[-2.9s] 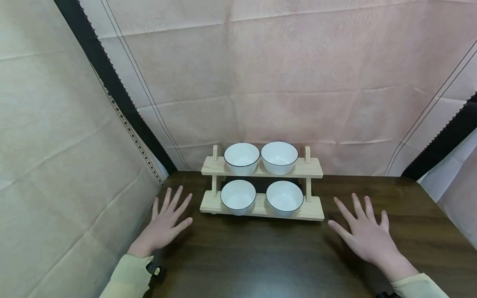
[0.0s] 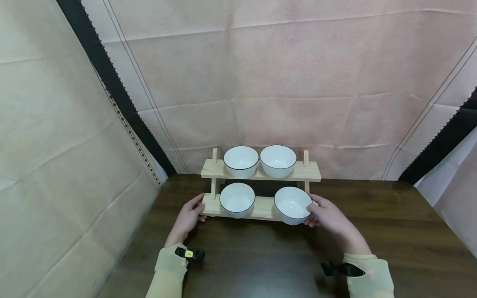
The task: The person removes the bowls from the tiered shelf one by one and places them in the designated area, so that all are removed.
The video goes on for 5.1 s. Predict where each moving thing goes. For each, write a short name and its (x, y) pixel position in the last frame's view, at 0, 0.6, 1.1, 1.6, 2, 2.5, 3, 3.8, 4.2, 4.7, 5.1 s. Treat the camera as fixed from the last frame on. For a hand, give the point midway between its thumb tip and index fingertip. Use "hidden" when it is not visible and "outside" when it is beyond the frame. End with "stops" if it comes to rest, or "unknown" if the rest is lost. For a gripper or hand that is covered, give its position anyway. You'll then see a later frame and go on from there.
white bowl with dark rim: (293, 204) (326, 202) (336, 211) (318, 229) (296, 243) (281, 249) stops
right hand: (305, 200) (338, 199) (346, 205) (324, 219) (302, 230) (288, 236) (289, 236) (289, 236) (291, 235) (292, 231) (294, 227)

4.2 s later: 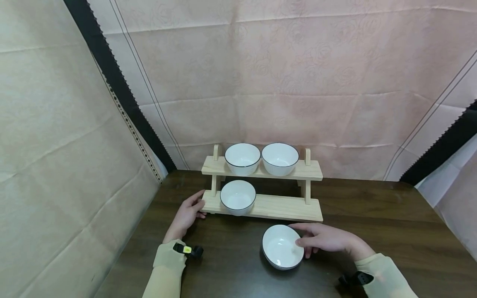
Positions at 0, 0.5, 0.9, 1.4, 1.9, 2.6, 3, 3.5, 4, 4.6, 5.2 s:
right hand: (291, 234) (293, 230) (294, 226) (293, 216) (284, 212) (264, 206) (259, 199) (256, 195) (248, 190) stops

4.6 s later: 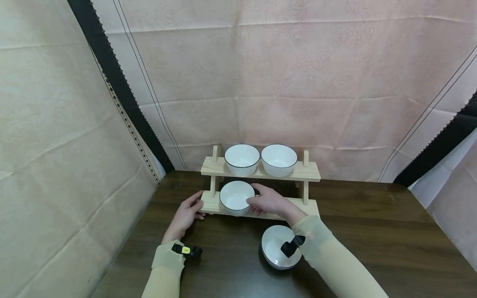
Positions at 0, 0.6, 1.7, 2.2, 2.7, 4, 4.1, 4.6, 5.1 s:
white bowl with dark rim: (237, 198) (237, 198) (237, 198) (237, 198) (237, 198) (238, 196) (238, 196) (251, 195) (264, 198)
right hand: (247, 192) (247, 192) (248, 191) (248, 192) (248, 191) (249, 191) (250, 191) (263, 192) (277, 194)

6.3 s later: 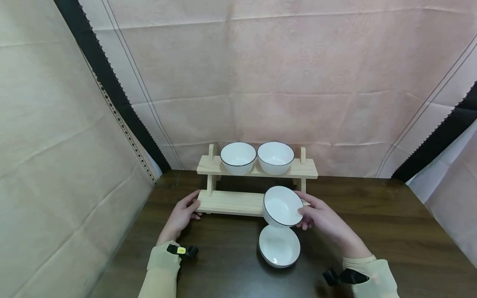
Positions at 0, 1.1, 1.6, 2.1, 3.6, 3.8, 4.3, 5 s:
white bowl with dark rim: (282, 207) (315, 218) (325, 231) (324, 235) (324, 250) stops
right hand: (294, 200) (325, 209) (332, 217) (330, 221) (327, 233) stops

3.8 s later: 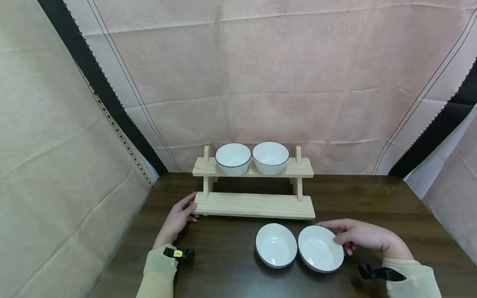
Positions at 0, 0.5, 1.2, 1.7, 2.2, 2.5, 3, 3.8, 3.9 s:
left hand: (194, 197) (195, 197) (194, 197) (194, 197) (194, 197) (194, 197) (194, 197) (189, 186) (189, 181)
right hand: (323, 232) (324, 233) (323, 233) (322, 233) (326, 232) (327, 230) (327, 221) (320, 201) (318, 198)

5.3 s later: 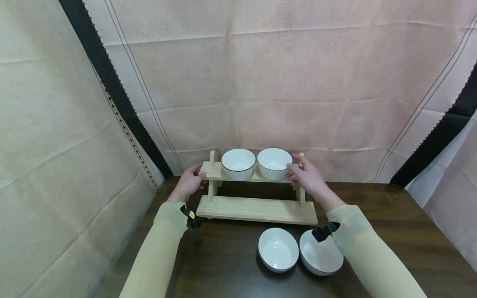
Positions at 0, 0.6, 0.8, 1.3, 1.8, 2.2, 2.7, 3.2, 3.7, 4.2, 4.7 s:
right hand: (287, 159) (286, 159) (286, 159) (285, 160) (286, 160) (286, 160) (286, 160) (288, 161) (288, 162) (290, 163) (296, 165)

